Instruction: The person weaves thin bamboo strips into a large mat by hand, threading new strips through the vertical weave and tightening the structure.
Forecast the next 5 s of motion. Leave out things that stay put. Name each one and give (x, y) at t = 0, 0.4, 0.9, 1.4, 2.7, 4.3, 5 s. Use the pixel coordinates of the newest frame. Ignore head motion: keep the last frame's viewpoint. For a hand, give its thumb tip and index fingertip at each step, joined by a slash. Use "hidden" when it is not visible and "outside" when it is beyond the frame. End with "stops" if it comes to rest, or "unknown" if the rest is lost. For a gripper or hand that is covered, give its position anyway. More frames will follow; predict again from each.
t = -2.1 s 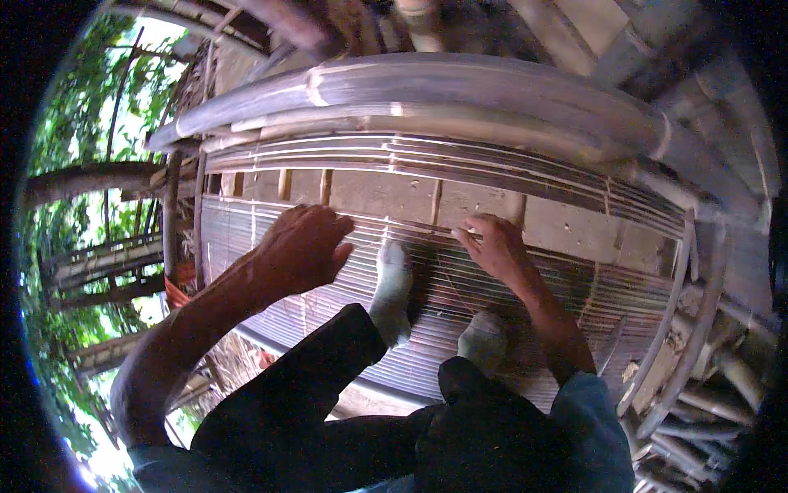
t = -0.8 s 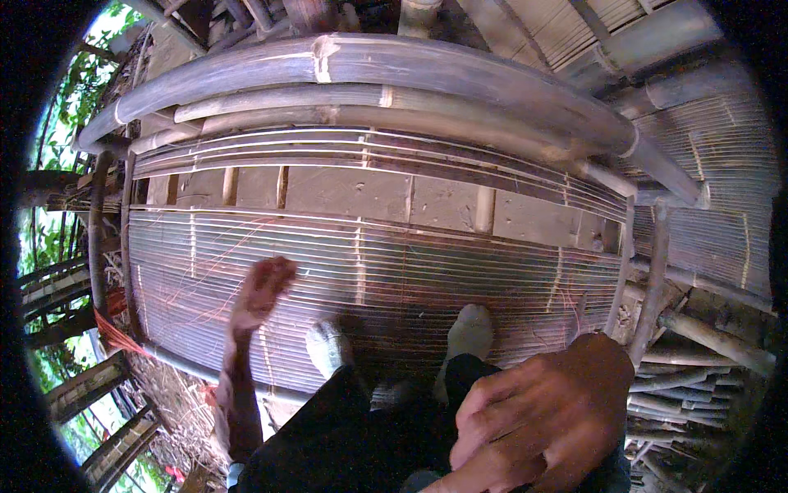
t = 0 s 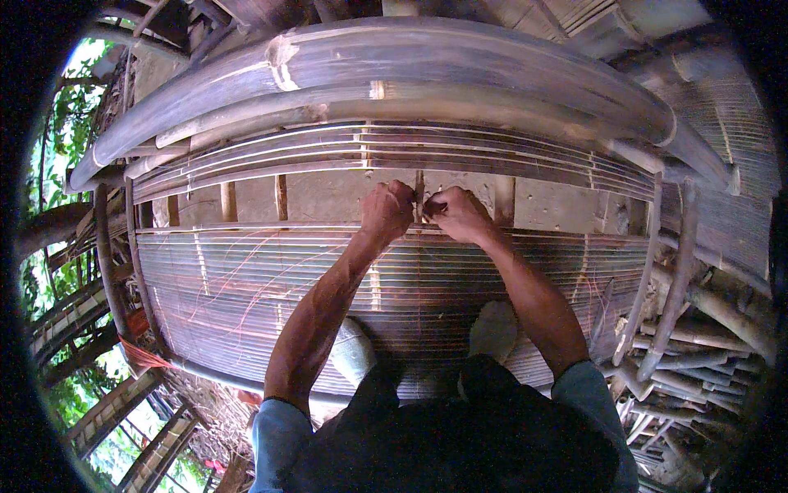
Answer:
thin bamboo binding strip: (416, 227) (424, 226) (349, 286) (365, 274) (389, 303) hidden hidden
thin bamboo binding strip: (246, 259) (246, 259) (246, 259) (246, 259) (246, 259) (202, 288) (252, 247)
left hand: (404, 206)/(409, 199) (414, 212)/(425, 170) (267, 347)/(270, 359) (309, 316)/(294, 323) (307, 323)/(318, 358) (121, 353)/(123, 341) (282, 212)/(275, 197)
right hand: (428, 216)/(427, 205) (447, 215)/(443, 217) (441, 217)/(442, 213) (439, 232)/(446, 230) (388, 306)/(400, 301) (316, 208)/(322, 209) (311, 207)/(314, 207)

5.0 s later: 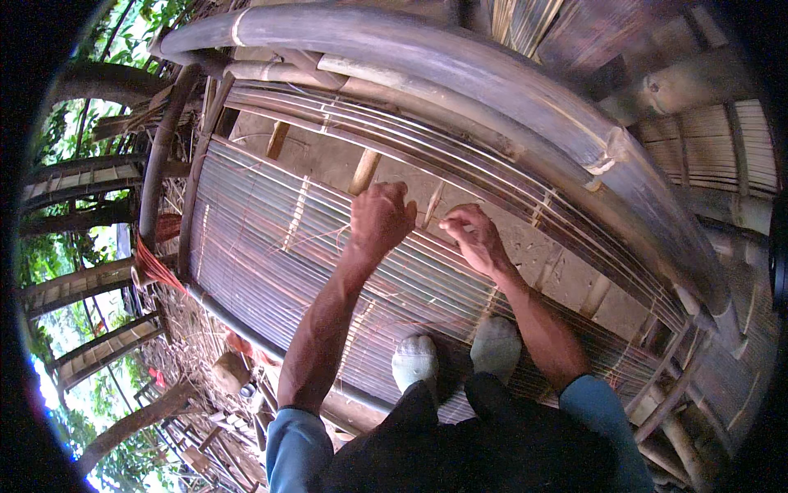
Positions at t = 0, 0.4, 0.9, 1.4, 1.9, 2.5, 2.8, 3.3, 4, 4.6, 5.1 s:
thin bamboo binding strip: (357, 227) (409, 233) (322, 303) (393, 250) (395, 241) (365, 289) (347, 299) (290, 254) stops
thin bamboo binding strip: hidden hidden hidden hidden (247, 197) (247, 197) (247, 197) hidden hidden (260, 161) (260, 158)
left hand: (413, 212)/(411, 192) (391, 254)/(387, 213) (203, 396)/(203, 398) (367, 256)/(347, 254) (373, 250)/(367, 249) (296, 310)/(305, 339) (268, 306)/(273, 337) (245, 259)/(247, 259) (258, 149)/(250, 136) (264, 153)/(259, 148) (267, 156)/(259, 150)
right hand: (448, 224)/(446, 223) (457, 225)/(452, 227) (442, 217)/(442, 201) (442, 222)/(433, 214) (437, 227)/(435, 215) (384, 285)/(406, 280) (360, 287)/(375, 283) (330, 192)/(326, 178) (334, 198)/(327, 181) (303, 163)/(324, 172) (303, 172)/(325, 188)

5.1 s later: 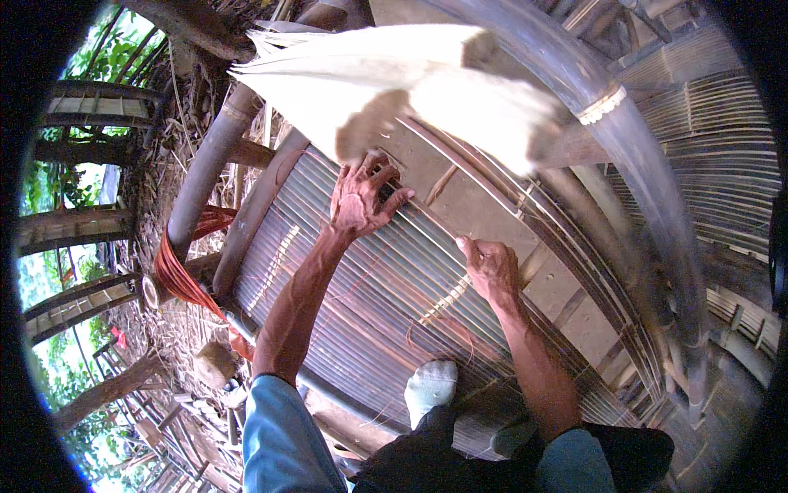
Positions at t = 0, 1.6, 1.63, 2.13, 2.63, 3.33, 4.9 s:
thin bamboo binding strip: (394, 191) (269, 213) (286, 209) (360, 191) (419, 217) (402, 239) (325, 263)
left hand: (409, 194)/(392, 177) (136, 214)/(147, 200) (142, 205)/(153, 192) (438, 191)/(441, 160) (421, 242)/(424, 174) (370, 209)/(371, 189) (179, 341)/(192, 354)
right hand: (459, 236)/(467, 256) (451, 224)/(452, 210) (447, 221)/(448, 205) (431, 208)/(427, 204) (435, 224)/(431, 222) (446, 263)/(446, 258) (451, 225)/(455, 229)

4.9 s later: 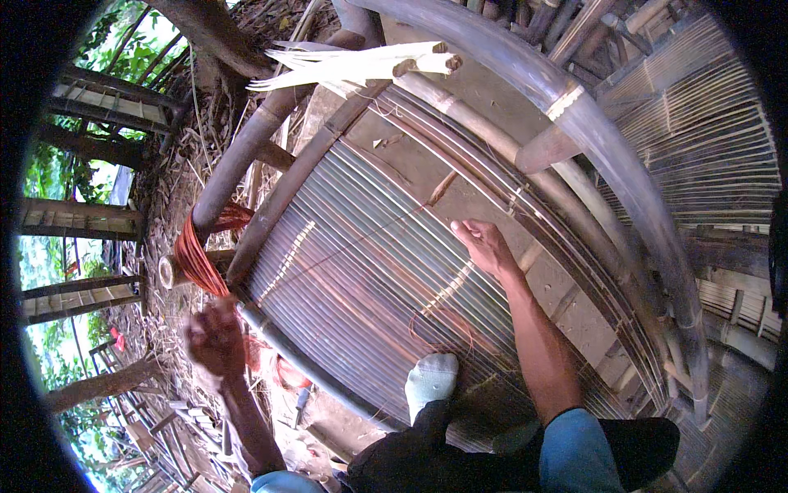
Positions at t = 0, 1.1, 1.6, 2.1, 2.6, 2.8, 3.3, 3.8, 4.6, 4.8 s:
thin bamboo binding strip: (339, 253) (403, 203) (395, 215) (371, 220) (342, 243) (324, 248) (311, 238) (341, 209) (368, 182) (372, 184)
long reddish bamboo slat: (544, 246) (544, 246) (544, 246) (544, 246) (542, 240) (532, 240) (512, 282) stops
left hand: (189, 318)/(201, 332) (406, 192)/(395, 180) (384, 229)/(380, 224) (312, 202)/(314, 230) (290, 229)/(299, 251) (280, 239)/(293, 251) (258, 233)/(268, 235) (296, 165)/(309, 156) (423, 180)/(431, 179) (428, 190)/(432, 185)
right hand: (454, 224)/(458, 231) (448, 232)/(453, 247) (446, 223)/(453, 243) (454, 228)/(458, 242) (530, 237)/(536, 222) (528, 238)/(534, 231) (510, 290)/(512, 275) (518, 260)/(523, 254) (452, 211)/(452, 199) (447, 203)/(443, 201)

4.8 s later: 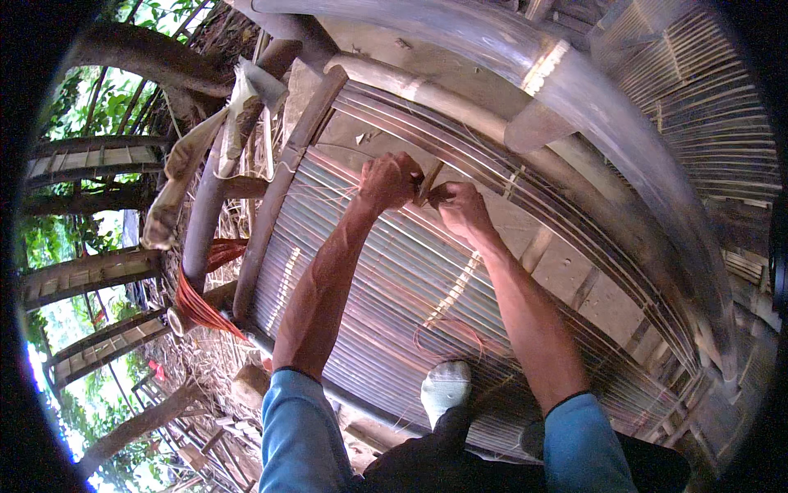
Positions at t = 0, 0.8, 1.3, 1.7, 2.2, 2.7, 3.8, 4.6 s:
thin bamboo binding strip: (351, 195) (341, 187) (343, 186) (369, 186) (427, 223) (383, 234) (336, 280) (371, 221)
left hand: (412, 188)/(416, 181) (402, 186)/(412, 182) (404, 189)/(411, 183) (407, 183)/(403, 162) (424, 224)/(418, 162) (347, 253)/(339, 239) (261, 357)/(254, 355) (339, 226)/(353, 237)
right hand: (436, 200)/(432, 196) (439, 190)/(434, 197) (433, 203)/(429, 204) (452, 210)/(444, 217) (458, 226)/(451, 237) (442, 210)/(436, 209) (441, 225)/(457, 244) (447, 222)/(463, 242)

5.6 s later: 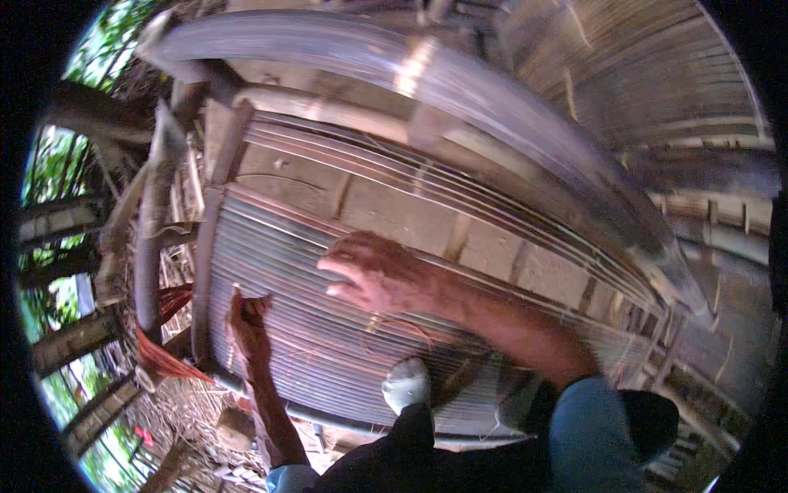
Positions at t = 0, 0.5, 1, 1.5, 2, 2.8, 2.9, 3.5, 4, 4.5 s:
thin bamboo binding strip: (400, 330) (400, 330) (465, 302) (373, 311) (459, 272) (504, 309) (481, 306) (383, 338) (472, 303) (479, 299)
thin bamboo binding strip: (281, 253) (307, 235) stops
left hand: (235, 293)/(251, 295) (479, 309)/(475, 299) (470, 314)/(461, 314) (214, 358)/(240, 360) (473, 254)/(473, 252) (487, 312)/(492, 295) (437, 327)/(430, 328) (253, 407)/(242, 409) (466, 312)/(465, 308) (439, 309)/(450, 336)
right hand: (341, 287)/(339, 266) (560, 299)/(560, 295) (526, 295)/(525, 296) (528, 276)/(522, 275) (496, 272)/(488, 263) (535, 296)/(531, 291) (533, 292)/(529, 287) (513, 289)/(507, 286) (514, 290)/(510, 287) (514, 290)/(514, 281)

